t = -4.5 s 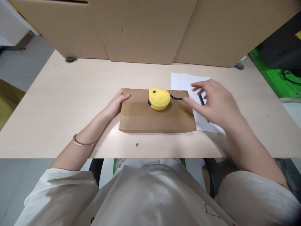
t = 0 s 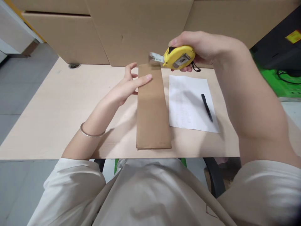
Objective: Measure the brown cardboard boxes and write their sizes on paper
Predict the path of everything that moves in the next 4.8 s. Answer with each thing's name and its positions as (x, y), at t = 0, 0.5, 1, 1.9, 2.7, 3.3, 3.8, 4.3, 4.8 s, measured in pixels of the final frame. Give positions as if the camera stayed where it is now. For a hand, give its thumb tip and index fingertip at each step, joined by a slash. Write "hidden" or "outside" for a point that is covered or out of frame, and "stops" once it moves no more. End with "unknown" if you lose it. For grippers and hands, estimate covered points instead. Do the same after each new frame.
small brown cardboard box: (153, 107) (141, 108) (158, 117) (158, 118) (158, 118) (158, 118) (158, 118) (152, 109) (153, 111)
yellow tape measure: (179, 58) (170, 69) (162, 78) (150, 84) (184, 86) (185, 86) (186, 79) (195, 78) (208, 121)
left hand: (148, 76)/(139, 61) (135, 81)/(132, 72) (140, 102)/(138, 93) (137, 82)/(138, 89) (141, 85)/(143, 88) (141, 86)/(143, 88) (128, 125)/(124, 98) (123, 131)/(124, 118) (132, 99)/(129, 93)

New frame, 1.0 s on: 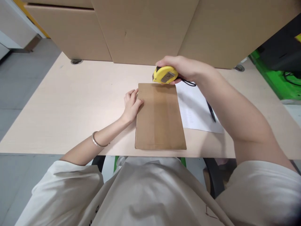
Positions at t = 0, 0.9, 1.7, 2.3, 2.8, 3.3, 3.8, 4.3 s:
small brown cardboard box: (159, 116) (160, 116) (160, 116) (160, 116) (160, 116) (154, 108) (155, 109) (155, 110)
yellow tape measure: (165, 75) (153, 81) (187, 84) (188, 85) (190, 78) (200, 77) (211, 121) (173, 89)
left hand: (142, 100)/(140, 90) (140, 80)/(140, 87) (143, 82)/(145, 86) (143, 83)/(145, 86) (129, 122)/(126, 95) (124, 128)/(125, 115) (134, 97)/(131, 91) (119, 81)/(130, 89)
right hand: (154, 68)/(158, 74) (143, 78)/(151, 84) (171, 82)/(178, 88) (174, 83)/(177, 89) (182, 69)/(177, 79) (196, 63)/(189, 73) (199, 105)/(196, 115) (156, 88)/(162, 91)

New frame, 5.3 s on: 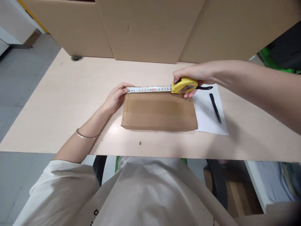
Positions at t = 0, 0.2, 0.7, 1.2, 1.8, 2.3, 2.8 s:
yellow tape measure: (184, 86) (194, 87) (207, 90) (208, 90) (156, 95) stops
black pen: (215, 108) (215, 108) (215, 108) (215, 108) (215, 108) (215, 108) (218, 101)
left hand: (130, 90)/(132, 88) (130, 90)/(132, 88) (130, 90)/(132, 88) (128, 87)/(129, 83) (149, 128)/(153, 129) (150, 124)/(168, 126) (169, 145)/(177, 144)
right hand: (168, 85)/(171, 87) (179, 80)/(182, 87) (188, 88)/(192, 97) (190, 89)/(197, 95) (151, 100)/(154, 91) (183, 74)/(187, 79) (209, 99)/(216, 106)

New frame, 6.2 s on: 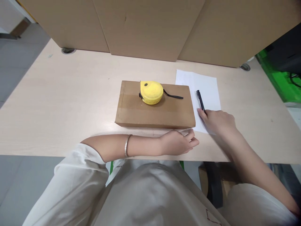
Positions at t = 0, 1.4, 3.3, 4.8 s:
small brown cardboard box: (155, 107) (153, 99) (165, 106) (137, 110)
yellow tape measure: (151, 92) (213, 78) (198, 44) hidden
left hand: (189, 142)/(188, 140) (104, 83)/(123, 82) (153, 61)/(154, 56) (129, 82)/(125, 77)
right hand: (194, 110)/(206, 121) (206, 70)/(200, 72) (194, 38)/(193, 43) unknown

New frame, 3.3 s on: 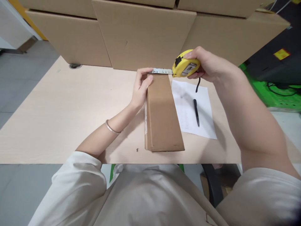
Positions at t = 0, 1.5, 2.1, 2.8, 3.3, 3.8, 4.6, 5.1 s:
small brown cardboard box: (163, 113) (138, 117) (161, 124) (161, 124) (161, 124) (161, 124) (160, 124) (149, 110)
yellow tape measure: (186, 65) hidden (145, 86) (163, 86) (188, 91) (188, 90) (180, 87) (206, 115)
left hand: (151, 77)/(151, 72) (130, 93)/(127, 88) (147, 101)/(141, 88) (145, 89)/(144, 92) (144, 90)/(144, 92) (144, 88)/(143, 89) (138, 156)/(127, 134) (121, 91)/(122, 94)

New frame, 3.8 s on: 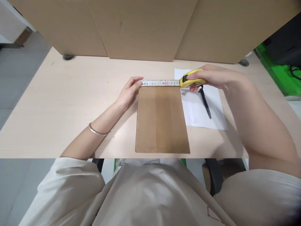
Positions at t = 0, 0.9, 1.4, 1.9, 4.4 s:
small brown cardboard box: (162, 117) (161, 118) (149, 103) (152, 109) (149, 111)
yellow tape measure: (193, 79) (184, 76) (213, 108) hidden (189, 81)
left hand: (142, 78)/(141, 79) (137, 152)/(125, 130) (117, 83)/(118, 86) (128, 105)/(118, 84) (122, 102)/(103, 77)
right hand: (184, 77)/(183, 81) (183, 66)/(184, 69) (209, 101)/(207, 98) unknown

